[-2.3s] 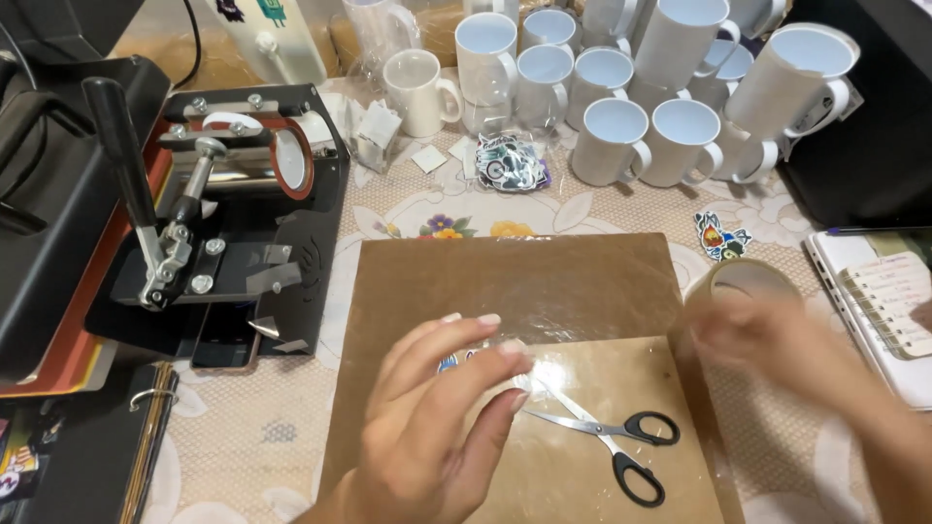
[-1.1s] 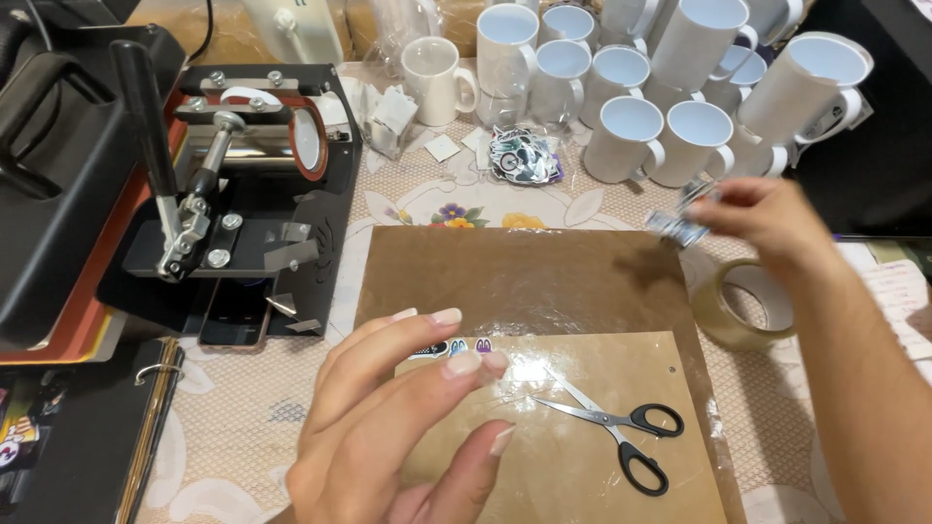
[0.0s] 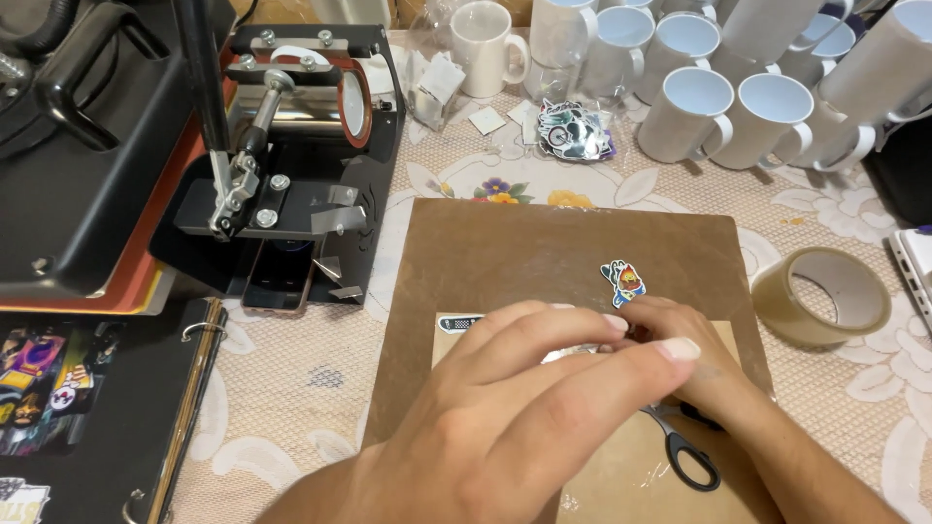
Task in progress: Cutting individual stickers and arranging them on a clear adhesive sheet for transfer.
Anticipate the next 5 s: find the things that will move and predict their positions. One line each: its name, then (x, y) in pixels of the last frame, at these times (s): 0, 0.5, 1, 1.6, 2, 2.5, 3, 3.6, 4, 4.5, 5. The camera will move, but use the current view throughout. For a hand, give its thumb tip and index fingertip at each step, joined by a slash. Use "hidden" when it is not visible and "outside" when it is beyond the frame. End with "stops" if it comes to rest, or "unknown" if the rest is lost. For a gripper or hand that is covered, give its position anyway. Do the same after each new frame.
eyeglasses sticker: hidden outside outside outside outside (663, 392) (523, 363) (465, 345) (464, 345) (466, 346) (462, 352)
left hand: outside/(674, 342) outside outside outside outside (601, 391)/(557, 299) (469, 440)/(433, 310) (466, 438)/(439, 322) (470, 441)/(451, 333) (468, 431)/(462, 338) (437, 360)/(452, 336)
right hand: (626, 348)/(642, 352) outside/(718, 498) (756, 499)/(731, 494) (745, 496)/(733, 493) (753, 504)/(732, 501) (662, 389)/(662, 380) (549, 362)/(545, 348) (480, 343)/(493, 314) (480, 341)/(494, 316) (484, 340)/(494, 322) (660, 350)/(666, 357)

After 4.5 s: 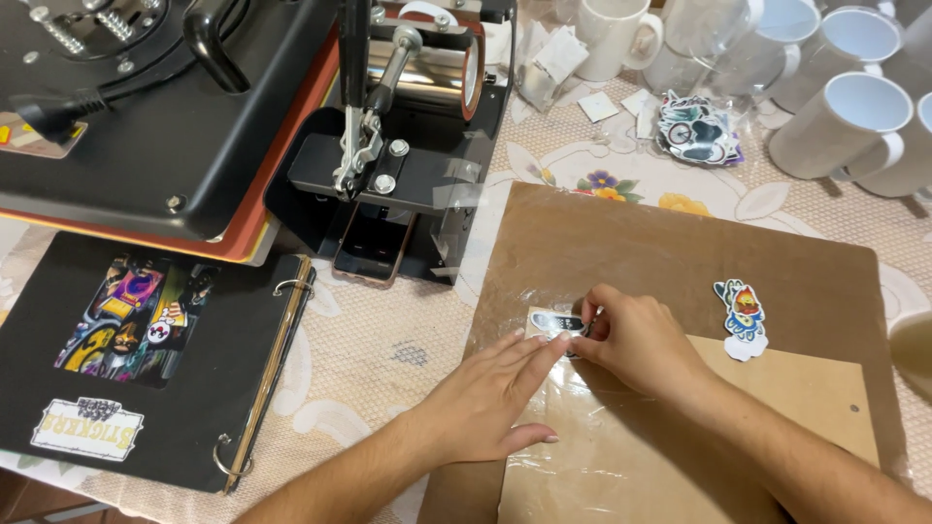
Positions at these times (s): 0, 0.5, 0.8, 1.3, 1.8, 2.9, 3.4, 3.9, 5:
dark blue bunny character sticker: hidden hidden hidden hidden (736, 314) (677, 376) (698, 378) (703, 381) (680, 397)
white-backed oval sticker: hidden hidden hidden hidden hidden (729, 407) (748, 434) (746, 449) (747, 446)
left hand: (559, 436)/(567, 339) (538, 358)/(557, 335) (650, 381)/(651, 376) (717, 400)/(719, 397) (688, 407)/(696, 400) (674, 375)/(646, 329) (688, 397)/(701, 371) (703, 423)/(723, 394) (677, 386)/(699, 390)
right hand: (575, 341)/(587, 324) (781, 386)/(783, 394) (783, 327)/(775, 319) (796, 355)/(792, 348) (754, 333)/(750, 319) (722, 368)/(702, 368) (714, 383)/(724, 428) (721, 391)/(729, 436) (697, 403)/(714, 429)

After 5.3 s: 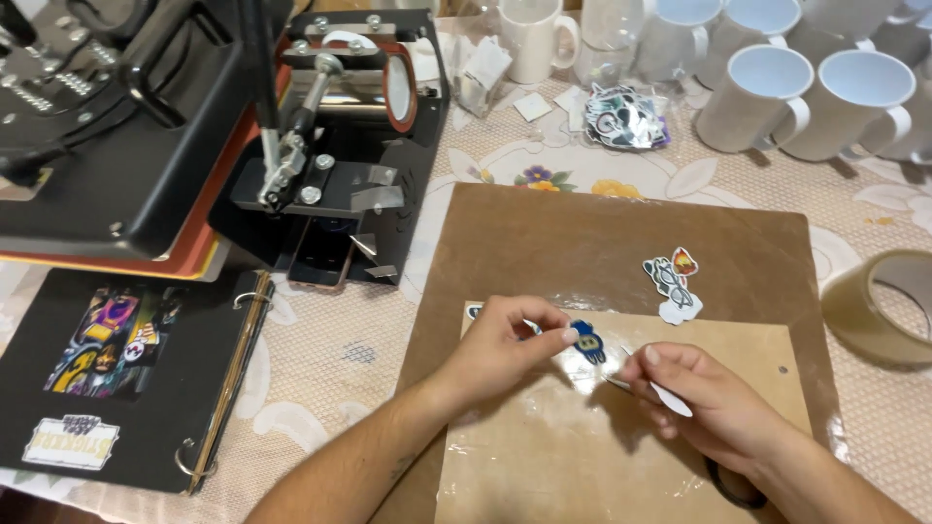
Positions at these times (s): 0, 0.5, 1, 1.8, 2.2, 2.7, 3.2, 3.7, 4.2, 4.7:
dark blue bunny character sticker: (587, 342) (604, 334) (593, 330) (582, 331) stops
white-backed oval sticker: (670, 399) hidden hidden hidden hidden hidden (695, 354) stops
small piece of clear tape: (382, 271) (382, 271) (382, 271) (382, 271) (382, 271) (382, 271) (382, 271) (382, 276) (467, 388) (646, 376)
left hand: (578, 334)/(577, 337) (584, 335)/(593, 328) (570, 387)/(566, 350) (570, 390)/(577, 344) (564, 387)/(578, 348) (597, 390)/(583, 340) (348, 312)/(357, 298) (379, 273)/(379, 268) (471, 400)/(478, 390) (632, 384)/(630, 380)
right hand: (643, 354)/(625, 380) (621, 354)/(603, 343) (602, 321)/(596, 303) (592, 322)/(600, 303) (594, 318)/(612, 309) (668, 296)/(683, 332) (702, 316)/(705, 313) (720, 339)/(722, 334) (627, 400)/(629, 377) (754, 359)/(741, 321)

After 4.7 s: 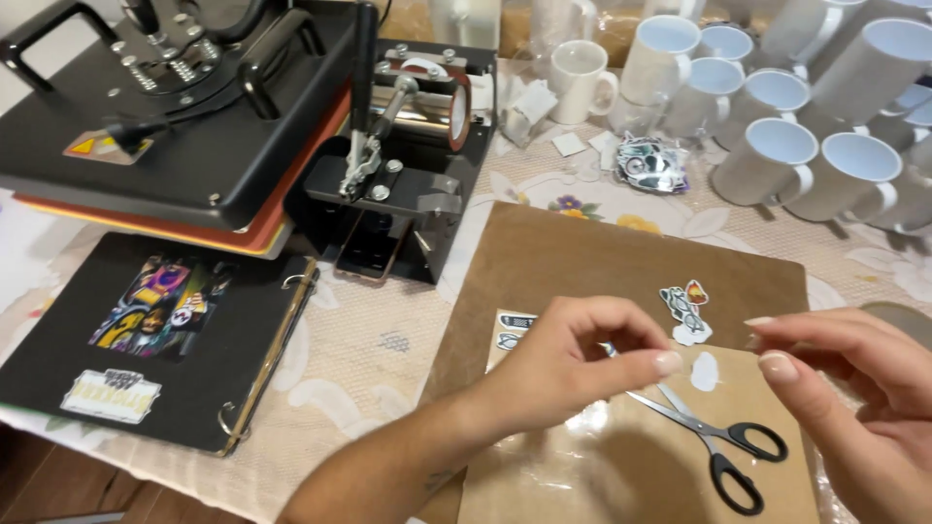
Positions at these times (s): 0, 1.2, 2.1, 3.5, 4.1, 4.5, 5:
small piece of clear tape: (684, 360) (726, 348) (694, 411) (692, 411) (708, 421) (703, 406) (702, 374)
left hand: (676, 361)/(671, 361) (639, 334)/(645, 328) (672, 439)/(697, 418) (671, 399)/(676, 323) (696, 428)/(709, 386) (693, 415)/(698, 392) (681, 372)/(680, 358)
right hand: (769, 359)/(759, 329) (774, 383)/(756, 354) (720, 416)/(705, 409) (715, 421)/(727, 406) (715, 428)/(735, 406) (712, 416)/(724, 390) (724, 407)/(759, 311)

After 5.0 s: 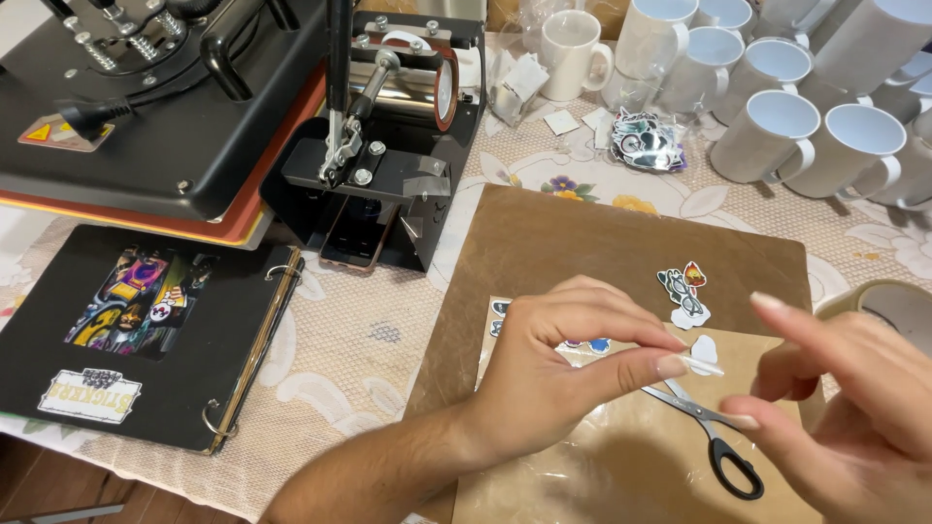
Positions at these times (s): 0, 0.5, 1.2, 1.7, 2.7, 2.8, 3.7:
black-handled scissors: (699, 413) (699, 413) (705, 428) (739, 475) (725, 450) (725, 429) (639, 446)
small piece of clear tape: (702, 365) (707, 374) (717, 372) (729, 395) (718, 400) hidden hidden
left hand: (681, 365)/(680, 351) (681, 369)/(684, 352) (689, 371)/(698, 363) (703, 391)/(720, 381) (700, 392)/(699, 396) (712, 422)/(692, 360) (669, 353)/(659, 303)
right hand: (724, 399)/(764, 297) (807, 342)/(747, 329) (734, 471)/(713, 421) (728, 470)/(703, 498) (659, 459)/(673, 431) (679, 426)/(702, 419) (667, 497)/(653, 426)

